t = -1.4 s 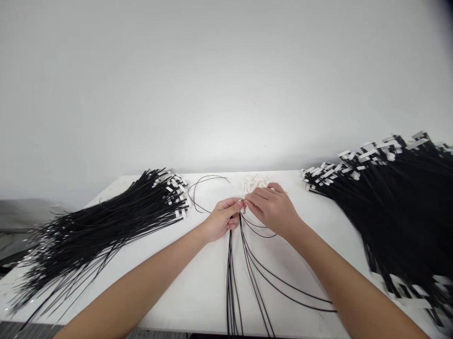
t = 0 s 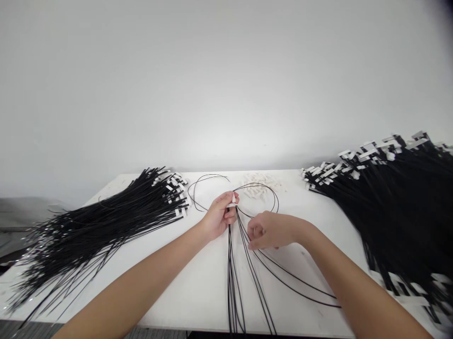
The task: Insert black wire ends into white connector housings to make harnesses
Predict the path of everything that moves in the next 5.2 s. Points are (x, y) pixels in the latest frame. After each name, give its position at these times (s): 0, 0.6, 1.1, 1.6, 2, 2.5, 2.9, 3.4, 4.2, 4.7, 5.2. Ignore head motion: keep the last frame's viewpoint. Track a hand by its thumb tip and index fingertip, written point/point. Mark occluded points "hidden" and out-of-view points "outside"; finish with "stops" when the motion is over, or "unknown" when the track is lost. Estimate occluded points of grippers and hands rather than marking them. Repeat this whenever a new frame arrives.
right hand: (252, 248)/(256, 245) (256, 241)/(259, 242) (240, 238)/(245, 237) (238, 216)/(241, 224) (238, 218)/(240, 221) (239, 217)/(241, 222) (239, 217)/(240, 220) (234, 219)/(240, 223) (258, 187)/(251, 190) (297, 165)/(290, 168) (288, 167)/(283, 158)

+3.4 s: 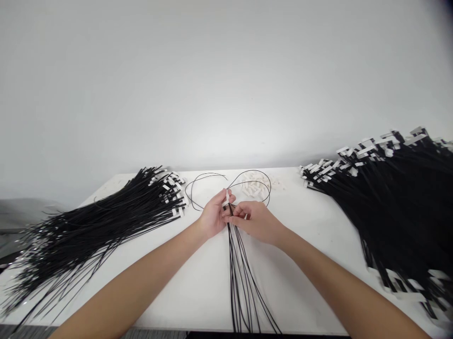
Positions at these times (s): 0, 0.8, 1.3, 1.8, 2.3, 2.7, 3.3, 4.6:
left hand: (227, 189)/(231, 195) (227, 188)/(231, 195) (228, 190)/(233, 197) (232, 192)/(235, 193) stops
right hand: (231, 218)/(237, 222) (255, 186)/(248, 189) (295, 163)/(288, 165) (286, 164)/(281, 156) (255, 188)/(256, 190) (253, 189)/(253, 193) (252, 193)/(251, 196) (251, 196)/(250, 200)

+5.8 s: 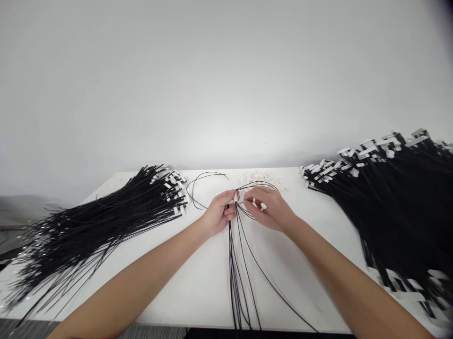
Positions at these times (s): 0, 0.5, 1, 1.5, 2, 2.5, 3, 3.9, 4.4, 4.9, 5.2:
left hand: (235, 191)/(239, 197) (236, 192)/(239, 196) (235, 191)/(235, 194) (236, 192)/(236, 194) (237, 193)/(237, 193) (238, 196)/(237, 193) (240, 197)/(238, 195) (240, 197)/(239, 200) (241, 197)/(239, 200) (243, 198)/(242, 201) (237, 192)/(236, 196)
right hand: (248, 204)/(246, 205) (309, 151)/(305, 152) (277, 175)/(275, 179) (258, 193)/(261, 199) (258, 192)/(261, 200) (258, 194)/(258, 200) (257, 192)/(260, 199) (251, 197)/(247, 198) (251, 196)/(247, 199) (256, 191)/(252, 191) (254, 204)/(252, 211)

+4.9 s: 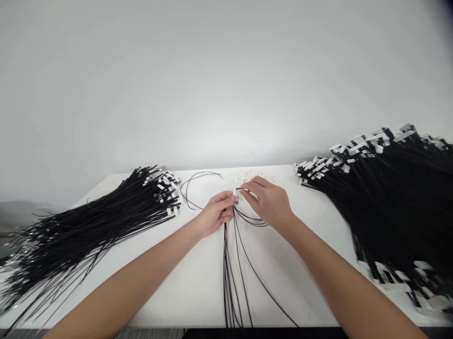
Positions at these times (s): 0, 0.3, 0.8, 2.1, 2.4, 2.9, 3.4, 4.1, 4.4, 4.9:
left hand: (235, 198)/(234, 200) (229, 192)/(228, 195) (227, 192)/(226, 196) (227, 193)/(225, 195) (228, 193)/(226, 195) (231, 196)/(231, 198) (234, 198)/(233, 200) (233, 195)/(232, 192) (236, 198)/(235, 195) (237, 201)/(238, 199)
right hand: (247, 190)/(244, 190) (245, 203)/(244, 211) (242, 206)/(242, 213) (251, 186)/(254, 191) (250, 187)/(253, 192) (251, 188)/(253, 192) (246, 191)/(247, 193) (247, 192)/(248, 195) stops

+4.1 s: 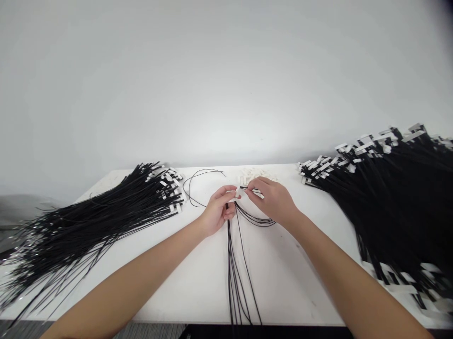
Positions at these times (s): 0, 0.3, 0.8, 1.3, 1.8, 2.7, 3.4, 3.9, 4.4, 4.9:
black wire harness with white connectors: (237, 216) (237, 217) (236, 218) (236, 219) (236, 219) (237, 220) (229, 225) (233, 213) stops
left hand: (236, 192)/(236, 190) (240, 196)/(239, 193) (241, 198)/(241, 197) (241, 199)/(240, 198) (240, 195)/(240, 199) (242, 196)/(242, 200) (236, 193)/(230, 190) (235, 192)/(232, 190) stops
right hand: (250, 190)/(251, 193) (249, 191)/(251, 194) (248, 193)/(250, 196) (249, 193)/(250, 195) (247, 193)/(250, 196) (251, 193)/(250, 198) (245, 221)/(238, 224) (263, 174)/(264, 176) (295, 151)/(288, 150) (252, 189)/(254, 195)

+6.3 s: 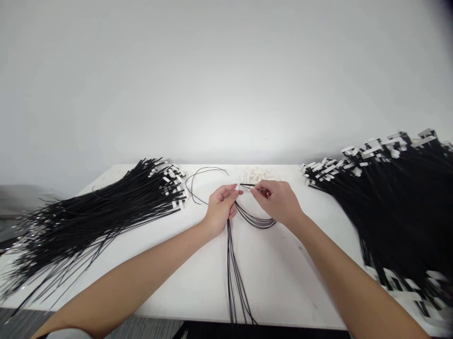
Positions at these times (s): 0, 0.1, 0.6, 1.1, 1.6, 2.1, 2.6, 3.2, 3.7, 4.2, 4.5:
left hand: (238, 192)/(238, 187) (239, 192)/(238, 187) (239, 194)/(240, 188) (241, 194)/(241, 190) (241, 197)/(241, 192) (240, 194)/(238, 191) (237, 191)/(235, 186) (231, 189)/(227, 184) (232, 189)/(229, 182) (232, 188)/(231, 181) (234, 189)/(234, 180)
right hand: (254, 190)/(257, 197) (255, 188)/(257, 194) (256, 191)/(259, 196) (261, 191)/(259, 197) (261, 193)/(259, 198) (259, 191)/(258, 196) (255, 189)/(253, 191) (232, 220)/(239, 223) (244, 219)/(239, 217) (244, 215)/(241, 216) (244, 214)/(246, 221)

